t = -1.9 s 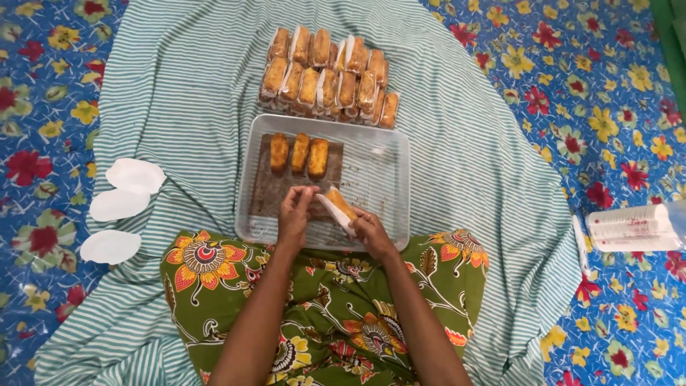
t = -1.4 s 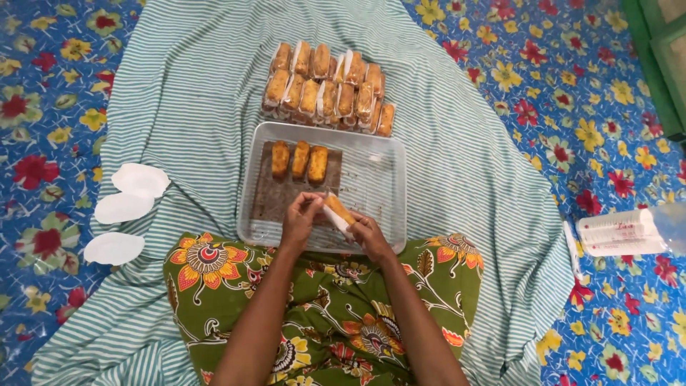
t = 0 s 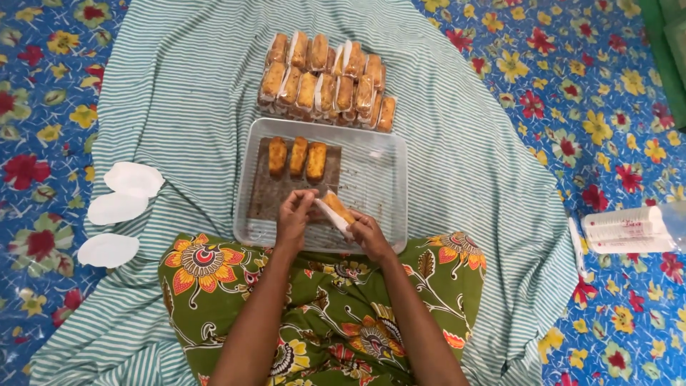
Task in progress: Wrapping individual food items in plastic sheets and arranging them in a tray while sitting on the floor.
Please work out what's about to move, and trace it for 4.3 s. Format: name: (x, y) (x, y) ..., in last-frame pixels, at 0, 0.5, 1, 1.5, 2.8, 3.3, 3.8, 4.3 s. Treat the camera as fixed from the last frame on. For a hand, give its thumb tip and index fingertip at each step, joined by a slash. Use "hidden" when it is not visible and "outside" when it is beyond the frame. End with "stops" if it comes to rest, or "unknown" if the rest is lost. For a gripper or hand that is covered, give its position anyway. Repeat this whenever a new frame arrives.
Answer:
left hand: (313, 193)/(315, 192) (321, 196)/(320, 193) (320, 199)/(321, 193) (317, 199)/(317, 196) (318, 195)/(318, 193) (321, 198)/(322, 194) (342, 216)/(325, 192) (319, 196)/(321, 191)

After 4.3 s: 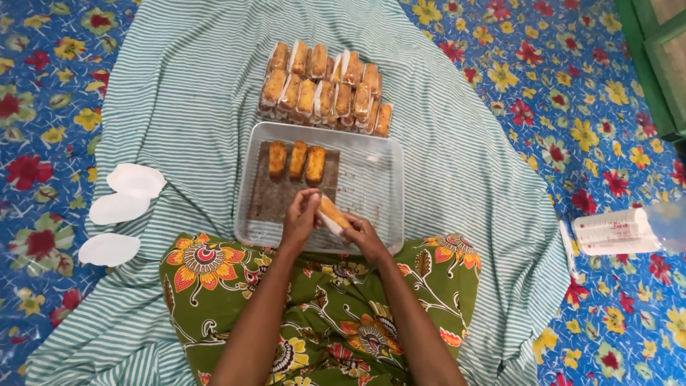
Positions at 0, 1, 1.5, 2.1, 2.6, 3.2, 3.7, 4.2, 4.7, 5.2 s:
golden cake in white liner and clear wrapper: (332, 214) (360, 198) (359, 200) (357, 198) (354, 202) (376, 192) (385, 190) (379, 190) (374, 184) (410, 187)
left hand: (317, 197)/(318, 192) (313, 198)/(314, 194) (310, 200)/(306, 186) (208, 238)/(194, 232) outside outside outside outside outside outside
right hand: (339, 231)/(332, 214) (359, 212)/(358, 199) (360, 214)/(359, 202) (360, 209)/(360, 205) (358, 217)/(355, 209) (380, 208)/(377, 204) (388, 205)/(386, 193) (383, 205)/(380, 202) (384, 200)/(378, 196) (413, 204)/(409, 190)

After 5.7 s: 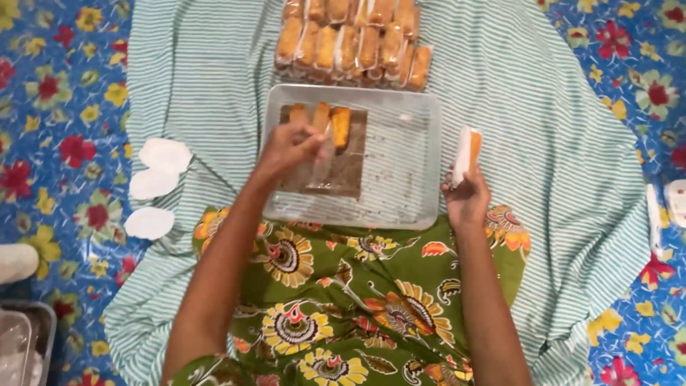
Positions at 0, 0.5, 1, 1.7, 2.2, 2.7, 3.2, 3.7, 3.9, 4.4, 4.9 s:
clear plastic sheet: (319, 155) (386, 152) (389, 128) (421, 177) (382, 155) (327, 164) (316, 170) (341, 202) (307, 163) (306, 175) (378, 175)
left hand: (324, 139)/(322, 136) (376, 152)/(376, 147) (377, 130)/(380, 130) (415, 180)/(414, 180) (375, 159)/(369, 160) (318, 170)/(327, 162) (307, 171)/(312, 164) (326, 190)/(330, 188) (285, 160)/(286, 160) (287, 184)/(284, 186) (364, 166)/(368, 167)
right hand: (469, 173)/(469, 159) (462, 167)/(462, 154) (461, 166)/(461, 157) (462, 166)/(462, 156) (458, 164)/(459, 156) stops

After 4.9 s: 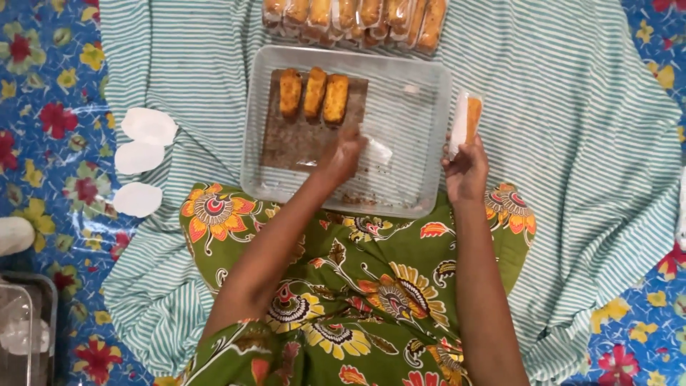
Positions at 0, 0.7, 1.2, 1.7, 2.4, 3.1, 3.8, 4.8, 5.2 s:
golden cake in white liner and clear wrapper: (466, 122) (466, 124) (465, 125) (466, 122) (465, 121) (462, 121) (436, 126) stops
clear plastic sheet: (374, 153) (392, 163) (380, 160) (384, 157) (410, 142) (395, 172) (404, 196) (359, 184) (306, 175)
left hand: (360, 141)/(365, 143) (377, 162)/(381, 170) (365, 159)/(374, 158) (373, 155)/(376, 139) (403, 141)/(408, 138) (379, 162)/(385, 170) (392, 193)/(392, 195) (344, 179)/(351, 184) (298, 176)/(295, 178)
right hand: (461, 144)/(463, 129) (460, 146)/(462, 130) (460, 147)/(462, 131) (460, 143)/(463, 125) (458, 142)/(461, 125) (451, 144)/(456, 125) (432, 153)/(437, 122) stops

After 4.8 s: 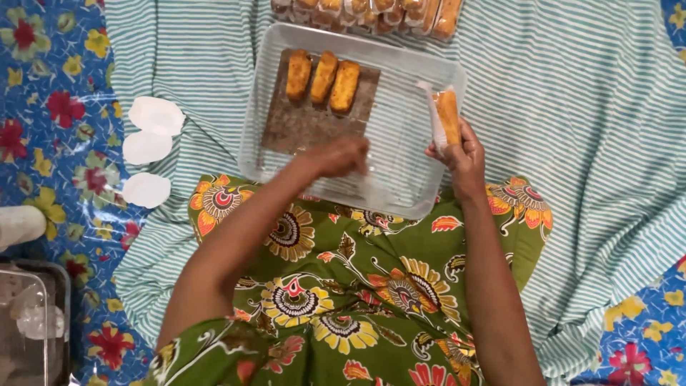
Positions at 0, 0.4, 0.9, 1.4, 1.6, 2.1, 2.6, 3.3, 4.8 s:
clear plastic sheet: (368, 177) (314, 167) (292, 162) (327, 130) (330, 161) (380, 135) (383, 127) (415, 192) (293, 168)
left hand: (352, 172)/(360, 177) (306, 168)/(302, 170) (288, 152)/(293, 161) (305, 120)/(318, 122) (307, 158)/(318, 161) (367, 116)/(362, 118) (366, 130)/(365, 129) (404, 188)/(407, 190) (289, 162)/(286, 166)

